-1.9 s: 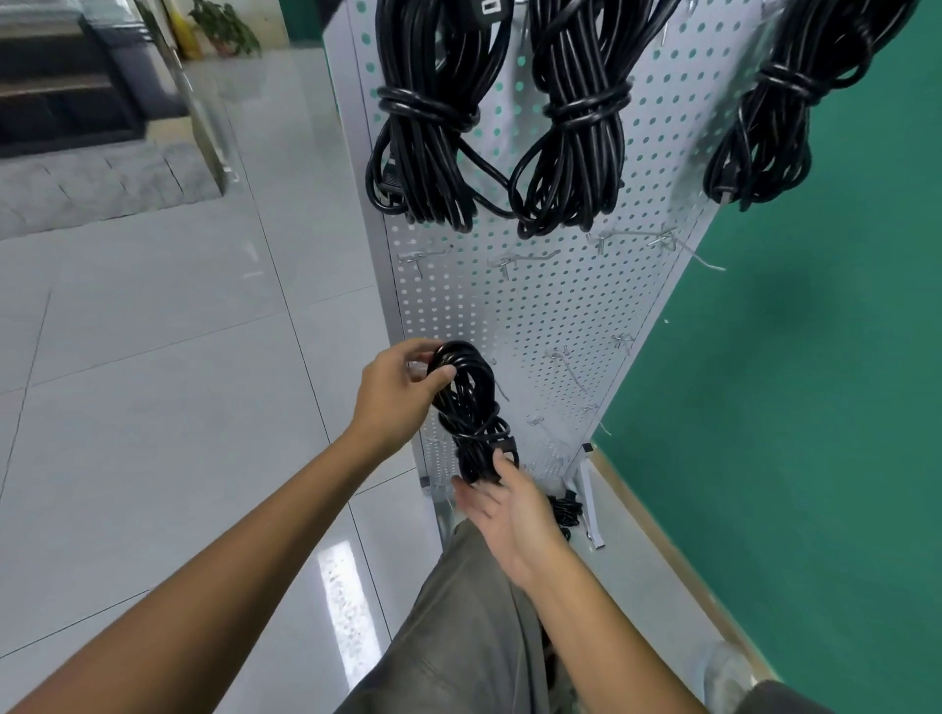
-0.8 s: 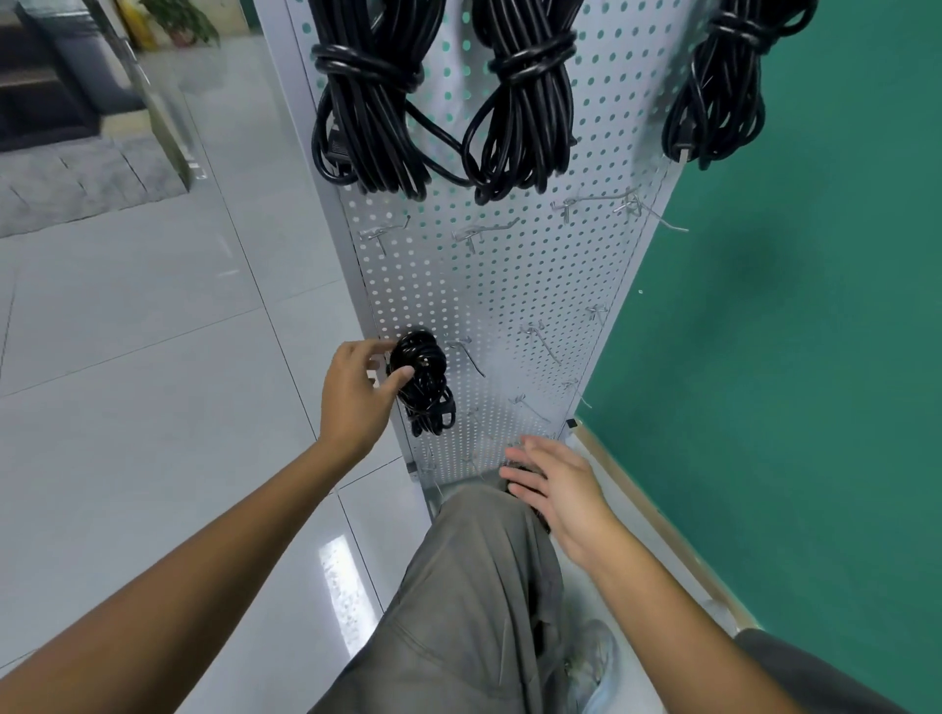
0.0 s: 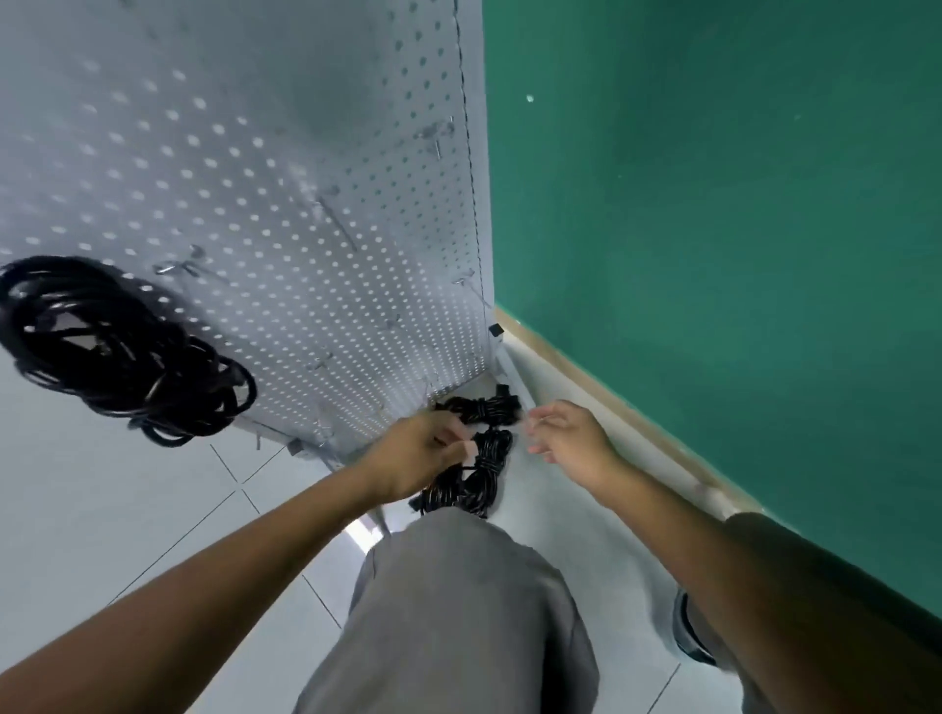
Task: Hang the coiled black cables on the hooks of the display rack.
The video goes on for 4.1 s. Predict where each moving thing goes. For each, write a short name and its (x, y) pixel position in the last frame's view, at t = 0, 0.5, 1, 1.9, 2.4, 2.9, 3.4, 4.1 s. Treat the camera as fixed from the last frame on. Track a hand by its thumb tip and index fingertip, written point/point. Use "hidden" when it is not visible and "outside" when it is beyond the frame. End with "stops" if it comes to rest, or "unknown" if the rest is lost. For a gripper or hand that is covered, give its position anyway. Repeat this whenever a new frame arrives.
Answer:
coiled black cable: (443, 490) (457, 453) (461, 495) (571, 380) (433, 516) (32, 548) (105, 520) (240, 344)
coiled black cable: (486, 468) (488, 469) (500, 483) (662, 386) hidden hidden hidden (456, 502)
left hand: (473, 442)/(469, 444) (472, 463)/(449, 455) (462, 476)/(454, 491) (573, 359)/(567, 352) (334, 390)/(376, 325) unknown
right hand: (532, 431)/(525, 422) (486, 460)/(503, 454) (485, 471)/(493, 475) (622, 375)/(609, 355) unknown

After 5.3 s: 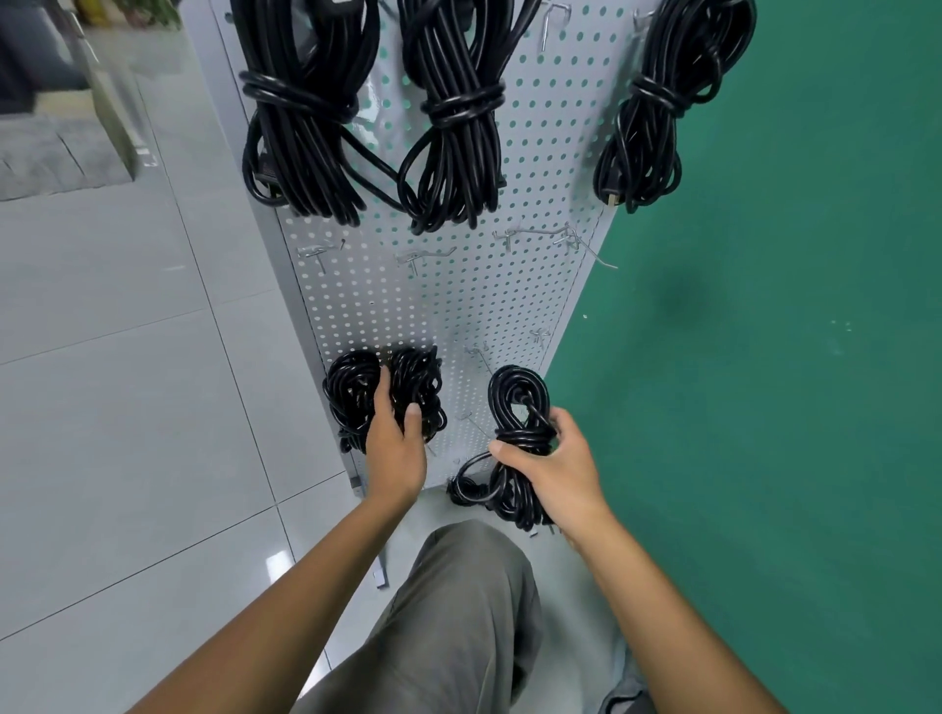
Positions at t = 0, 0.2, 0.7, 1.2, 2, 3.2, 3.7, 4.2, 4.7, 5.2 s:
coiled black cable: (520, 445) (512, 420) (489, 402) (497, 396) (473, 385) stops
coiled black cable: (471, 493) (471, 493) (471, 493) (471, 493) (471, 493) (471, 493) (473, 491) (467, 519) (496, 536) (581, 518)
left hand: (412, 403)/(383, 367) (428, 440)/(408, 419) (440, 447)/(437, 437) (450, 439)/(448, 433) (454, 431)/(453, 425) (520, 495)/(518, 502) (502, 506)/(492, 485) (492, 526)/(489, 499) (514, 537)/(506, 519) (589, 530)/(597, 493)
right hand: (491, 447)/(522, 411) (486, 431)/(519, 398) (466, 411)/(505, 387) (484, 408)/(499, 388) (468, 400)/(481, 373) (569, 512)/(575, 492) (573, 528)/(575, 509) (579, 539)/(580, 522) (578, 528)/(580, 516) (599, 497)/(596, 492)

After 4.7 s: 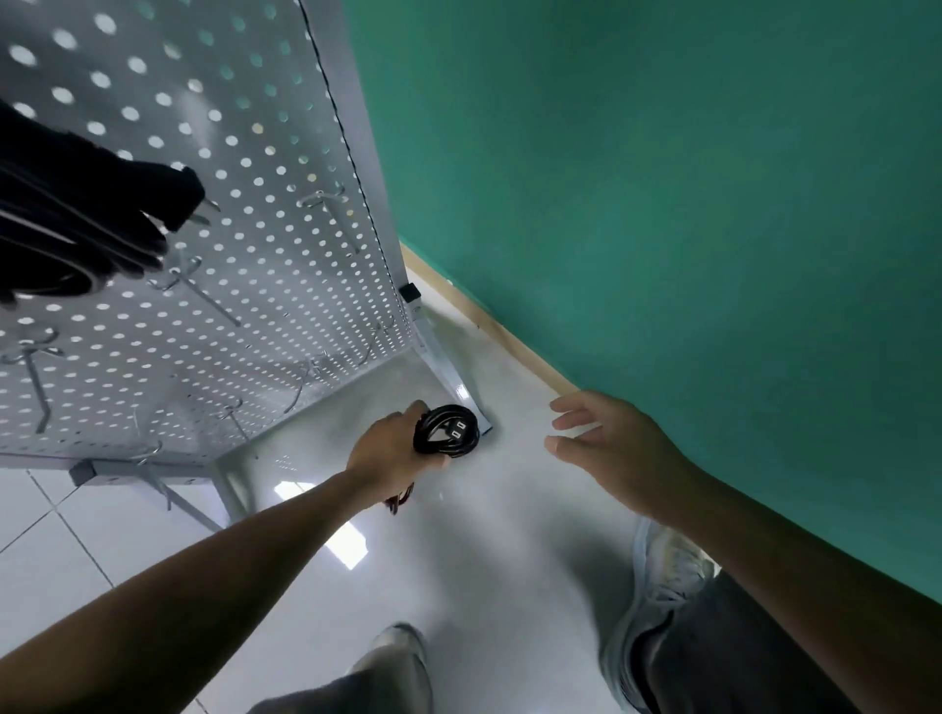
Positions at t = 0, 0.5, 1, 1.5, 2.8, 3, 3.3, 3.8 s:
coiled black cable: (437, 440) (570, 484) hidden hidden hidden hidden hidden hidden
left hand: (447, 458)/(428, 430) (562, 532)/(572, 407) unknown
right hand: (547, 437)/(548, 410) (580, 432)/(567, 405) unknown

